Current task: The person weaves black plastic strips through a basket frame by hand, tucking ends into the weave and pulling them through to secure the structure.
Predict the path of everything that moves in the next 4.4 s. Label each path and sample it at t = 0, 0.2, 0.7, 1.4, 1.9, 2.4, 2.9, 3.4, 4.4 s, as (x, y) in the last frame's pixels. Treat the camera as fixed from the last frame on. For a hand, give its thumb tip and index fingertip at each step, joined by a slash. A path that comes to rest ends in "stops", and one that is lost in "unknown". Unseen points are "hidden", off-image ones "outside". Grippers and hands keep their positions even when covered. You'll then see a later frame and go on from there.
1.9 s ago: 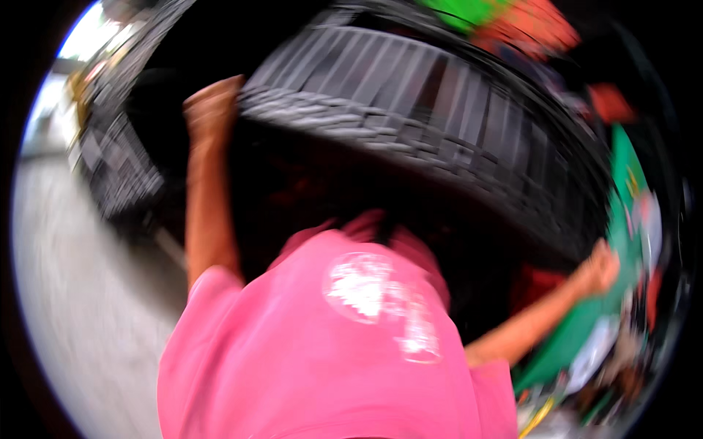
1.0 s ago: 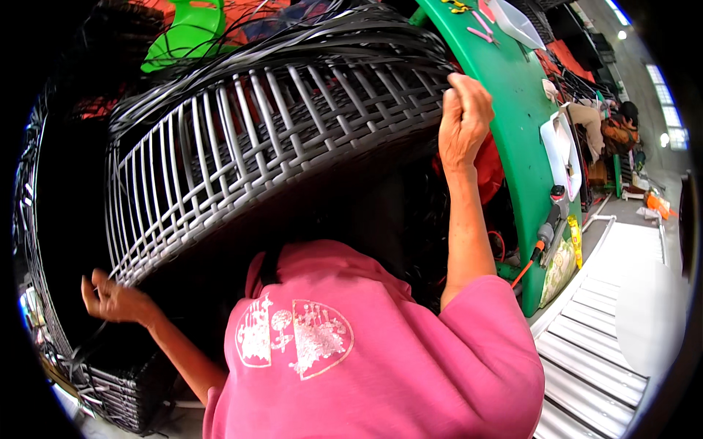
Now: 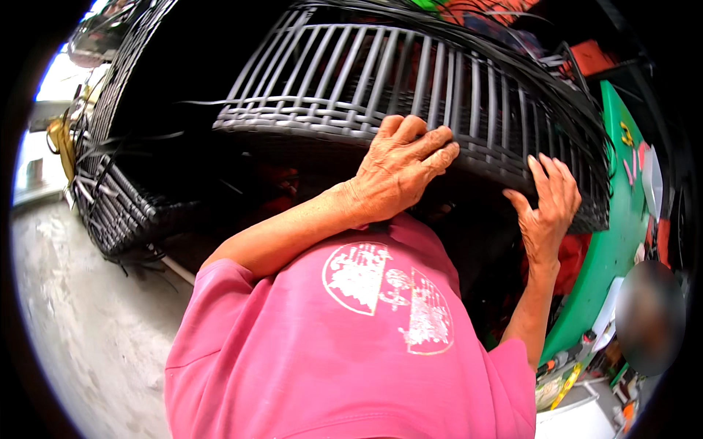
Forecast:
black woven basket frame: (417, 104) (419, 98) (421, 100) (449, 145) stops
black plastic weaving strip: hidden hidden hidden hidden hidden (581, 245) (585, 243) (565, 245) (526, 271)
left hand: (433, 175)/(452, 141) (390, 153)/(380, 104) (369, 165)/(369, 111) (356, 171)/(374, 118) (562, 209)/(575, 209) (577, 219)/(581, 216) (567, 226)/(584, 221) (556, 223)/(568, 227) (522, 261)/(507, 262)
right hand: (510, 190)/(535, 159) (510, 193)/(538, 158) (513, 210)/(535, 172) (486, 261)/(522, 228) (592, 257)/(598, 254) (588, 269)/(592, 264) (588, 273)/(591, 267) (566, 274)/(564, 267) (540, 291)/(524, 280)

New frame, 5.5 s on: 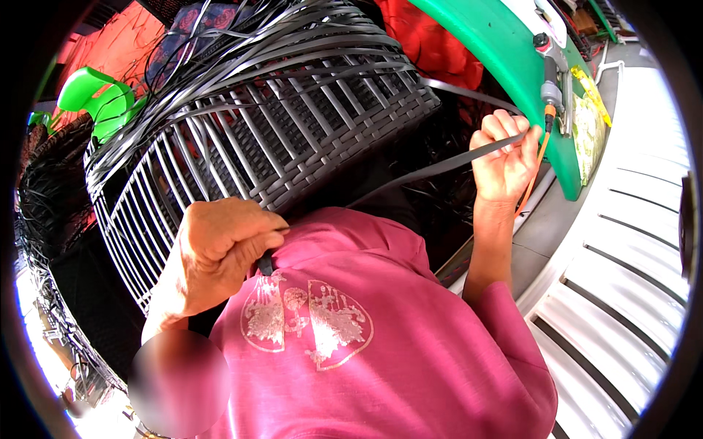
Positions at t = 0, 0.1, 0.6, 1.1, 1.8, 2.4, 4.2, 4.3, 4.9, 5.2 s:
black plastic weaving strip: (450, 164) (451, 173) (447, 153) (429, 146) (477, 160) (417, 65) (332, 104) (336, 108) stops
left hand: (283, 235)/(279, 226) (293, 222)/(289, 221) (271, 191)/(269, 195) (300, 191)/(296, 196) (327, 185)/(320, 187) (380, 104)/(379, 83) (293, 128)/(294, 122) (296, 129)/(296, 124) (316, 128)/(310, 106) (321, 124)/(314, 103)
right hand: (548, 142)/(518, 130) (502, 177)/(455, 124) (529, 145)/(512, 116) (438, 153)/(416, 158) (391, 182)/(385, 165) (429, 90)/(434, 98) (345, 109)/(343, 105) (346, 109)/(346, 108) (355, 110)/(361, 110) (353, 110)/(356, 109)

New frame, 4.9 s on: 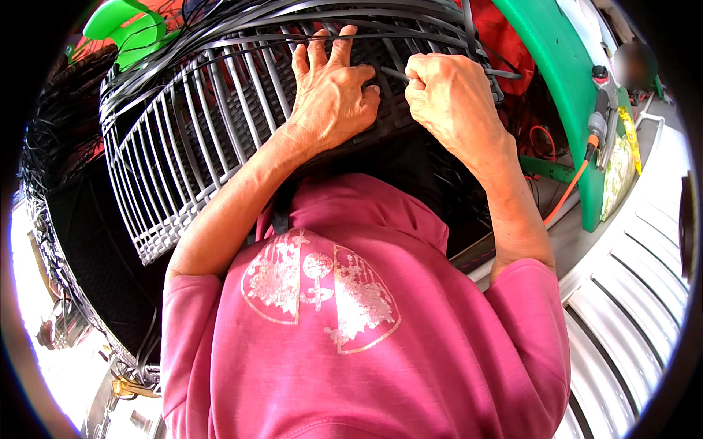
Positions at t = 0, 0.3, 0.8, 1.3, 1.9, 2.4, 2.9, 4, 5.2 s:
black plastic weaving strip: (393, 74) (396, 78) (356, 73) (344, 98) (303, 111) (264, 105) (271, 127) (216, 149) (189, 168)
left hand: (369, 90)/(367, 67) (375, 87)/(372, 65) (345, 74)/(340, 71) (332, 102)/(331, 91) (281, 125)/(283, 108) (252, 108)/(254, 103) (262, 135)/(262, 123) (212, 156)/(212, 152) (174, 185)/(175, 174)
right hand: (419, 83)/(425, 85) (417, 82)/(420, 82) (363, 85)/(357, 74) (357, 94)/(352, 87) (320, 109)/(323, 112) (273, 120)/(264, 103) (293, 123)/(292, 125) (225, 155)/(219, 143) (190, 166)/(191, 161)

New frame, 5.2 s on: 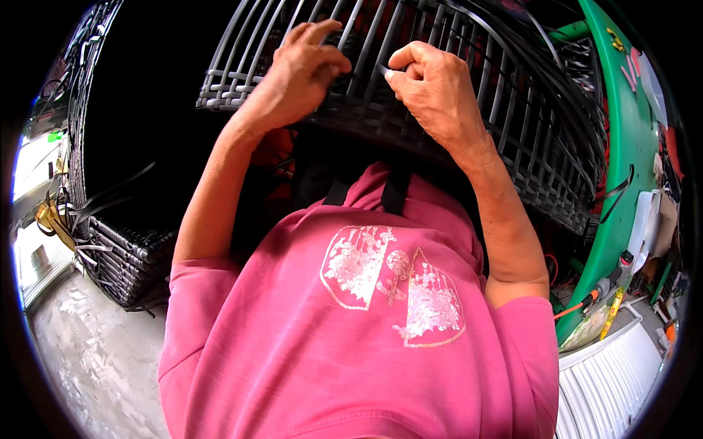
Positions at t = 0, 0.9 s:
black plastic weaving strip: (384, 71) (334, 59)
left hand: (334, 65)/(347, 58) (310, 68)/(319, 57)
right hand: (391, 72)/(390, 69) (348, 64)/(347, 62)

